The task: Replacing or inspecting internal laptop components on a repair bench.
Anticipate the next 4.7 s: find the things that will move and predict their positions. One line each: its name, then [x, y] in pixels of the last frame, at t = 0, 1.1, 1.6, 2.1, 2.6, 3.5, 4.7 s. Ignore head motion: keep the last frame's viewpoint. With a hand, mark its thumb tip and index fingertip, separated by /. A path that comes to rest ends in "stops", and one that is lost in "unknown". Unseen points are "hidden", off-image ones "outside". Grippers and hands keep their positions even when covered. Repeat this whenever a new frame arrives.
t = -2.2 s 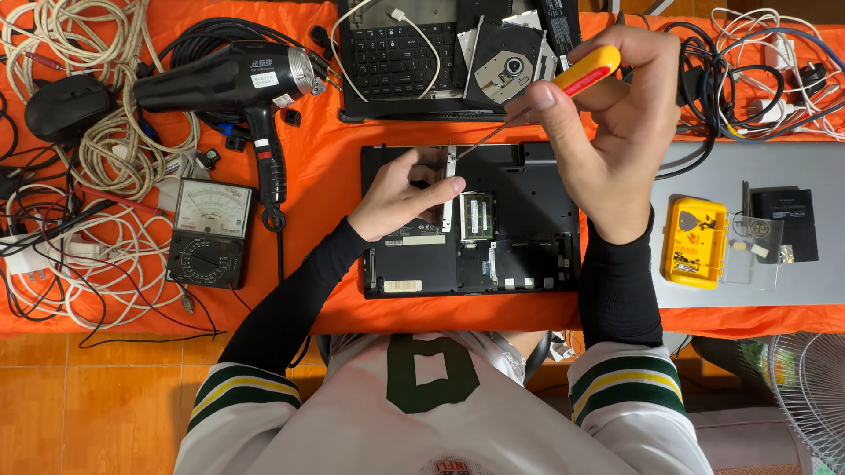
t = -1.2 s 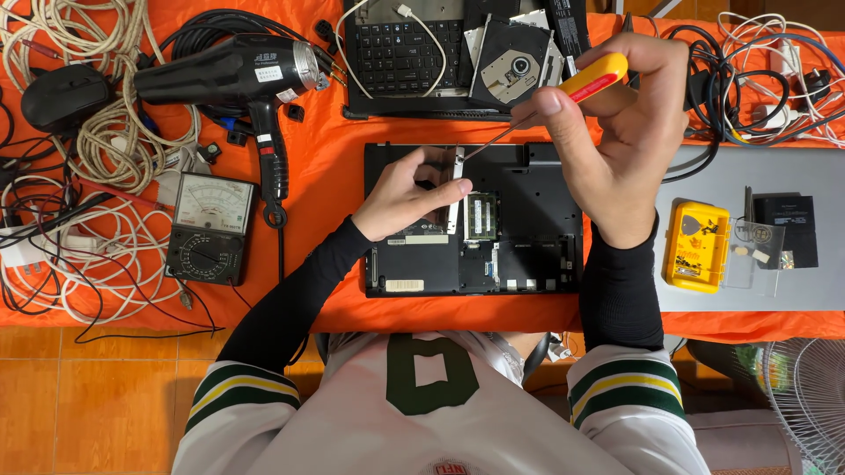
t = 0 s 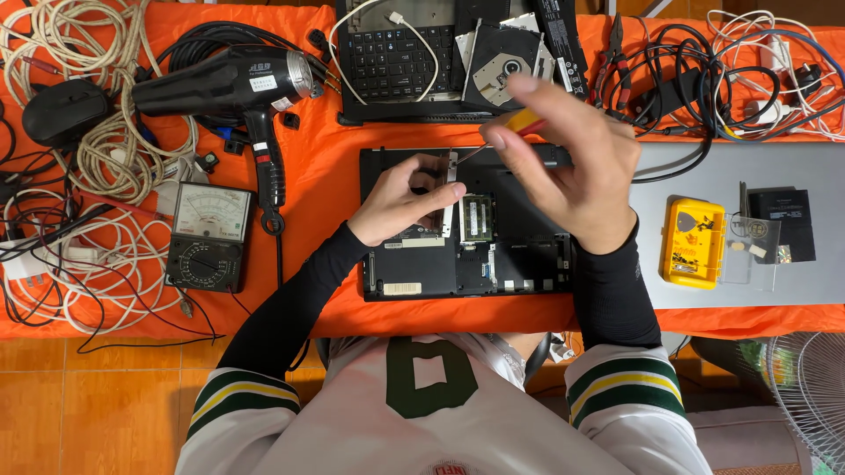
yellow and red screwdriver: [512, 125] [507, 134] [516, 130] [525, 125] [521, 140] [509, 126] [514, 138]
left hand: [458, 193]/[451, 172] [450, 194]/[446, 172] [445, 193]/[442, 171] [451, 194]/[444, 171] [448, 189]/[439, 163] stops
right hand: [497, 133]/[539, 85] [510, 129]/[515, 85] [531, 121]/[528, 85] [523, 127]/[529, 90] [510, 140]/[521, 103] [501, 128]/[520, 86] [510, 140]/[523, 102]

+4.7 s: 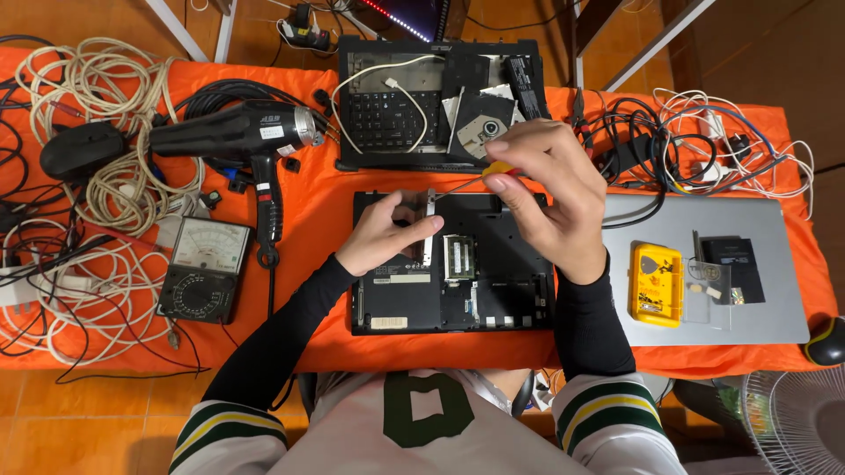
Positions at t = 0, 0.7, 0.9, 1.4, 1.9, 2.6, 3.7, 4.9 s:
right hand: [488, 174]/[496, 144] [493, 171]/[495, 140] [490, 172]/[493, 137] [493, 169]/[495, 131] [494, 165]/[495, 128] [484, 172]/[488, 139] [484, 172]/[485, 128] [478, 177]/[482, 154]

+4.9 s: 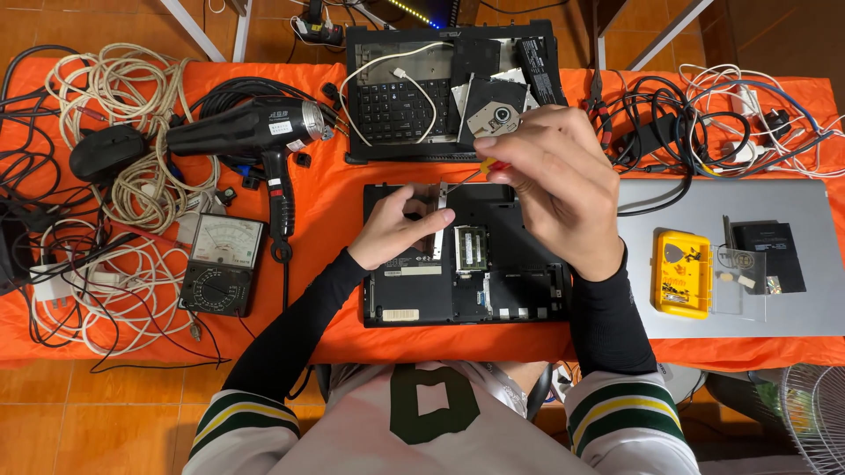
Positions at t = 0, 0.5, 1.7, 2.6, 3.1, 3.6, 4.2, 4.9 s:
yellow and red screwdriver: [488, 165] [497, 171] [562, 135] [443, 177] [440, 178] [442, 177] [442, 181] [488, 140]
hard drive in metal caddy: [438, 222] [437, 220] [423, 193] [421, 194] [427, 194] [427, 194] [425, 199] [420, 189]
left hand: [447, 215]/[438, 197] [446, 214]/[440, 190] [450, 228]/[416, 142] [445, 257]/[408, 145] [442, 249]/[413, 147] [439, 251]/[415, 147] [440, 250]/[412, 151] [439, 234]/[406, 145]
right hand: [486, 168]/[489, 144] [493, 172]/[500, 149] [563, 131]/[594, 101] [440, 245]/[423, 137] [446, 246]/[431, 148] [449, 247]/[429, 145] [447, 247]/[425, 147] [471, 191]/[481, 102]

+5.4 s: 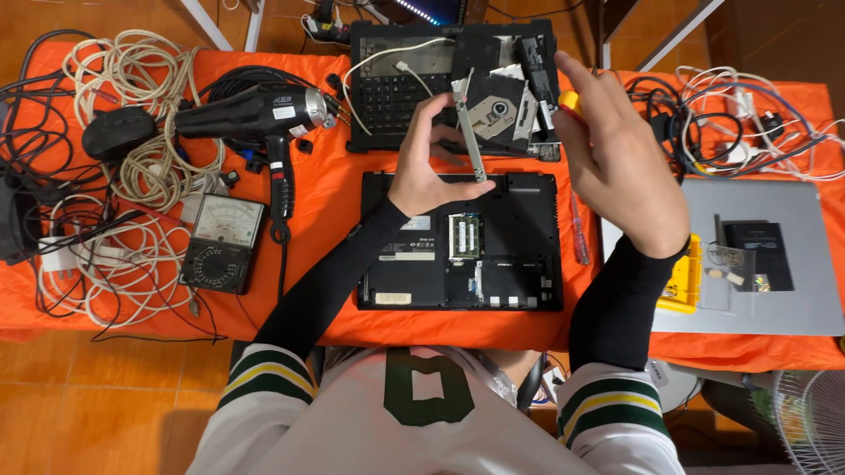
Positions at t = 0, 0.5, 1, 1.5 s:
yellow and red screwdriver: [569, 102] [581, 110] [619, 126] [695, 147]
hard drive in metal caddy: [469, 139] [448, 143] [416, 179] [409, 175]
left hand: [485, 185]/[448, 94] [463, 189]/[430, 101] [428, 222]/[403, 137] [421, 214]/[394, 137]
right hand: [560, 121]/[561, 57] [566, 126]/[568, 63] [596, 134]/[611, 75] [654, 147]/[696, 100]

